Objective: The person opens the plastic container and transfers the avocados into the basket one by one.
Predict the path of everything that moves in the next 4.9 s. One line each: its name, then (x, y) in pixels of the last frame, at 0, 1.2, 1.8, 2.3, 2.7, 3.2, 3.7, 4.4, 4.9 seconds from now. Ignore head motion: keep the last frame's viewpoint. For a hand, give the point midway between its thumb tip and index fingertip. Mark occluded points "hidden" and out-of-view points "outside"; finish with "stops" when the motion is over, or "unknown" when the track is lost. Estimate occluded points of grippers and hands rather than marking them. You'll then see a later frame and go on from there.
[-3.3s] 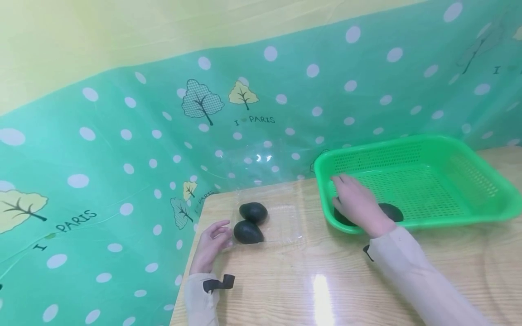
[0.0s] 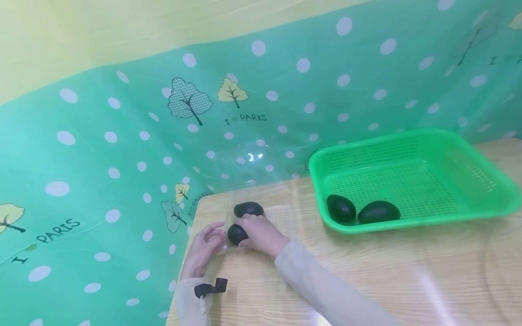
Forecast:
dark avocado: (238, 235) (244, 221) (272, 198) (294, 189) (311, 184) (332, 179) (343, 182) (349, 189) (348, 192)
right hand: (232, 236) (239, 223) (266, 200) (288, 191) (307, 184) (327, 179) (340, 180) (346, 186) (345, 190)

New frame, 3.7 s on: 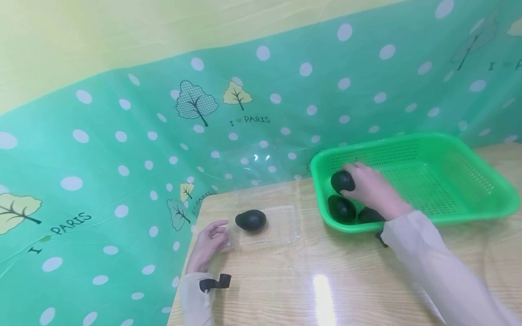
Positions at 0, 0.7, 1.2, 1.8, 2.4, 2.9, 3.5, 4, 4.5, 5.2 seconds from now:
dark avocado: (343, 182) (349, 188) (347, 192) stops
right hand: (341, 181) (346, 186) (345, 190) (346, 191) (340, 184) (307, 186) (277, 208) (259, 219) (252, 220) (247, 223)

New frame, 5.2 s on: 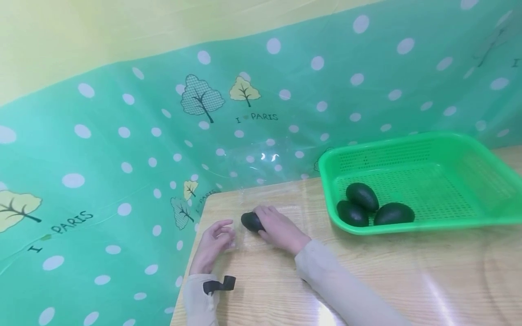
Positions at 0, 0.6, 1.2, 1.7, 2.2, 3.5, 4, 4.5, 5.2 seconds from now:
dark avocado: (254, 222) (256, 222) (260, 217) (265, 212) (285, 206) (356, 181) (373, 176) (381, 182) (382, 186)
right hand: (252, 223) (253, 223) (257, 221) (264, 216) (283, 209) (356, 184) (372, 179) (380, 184) (381, 187)

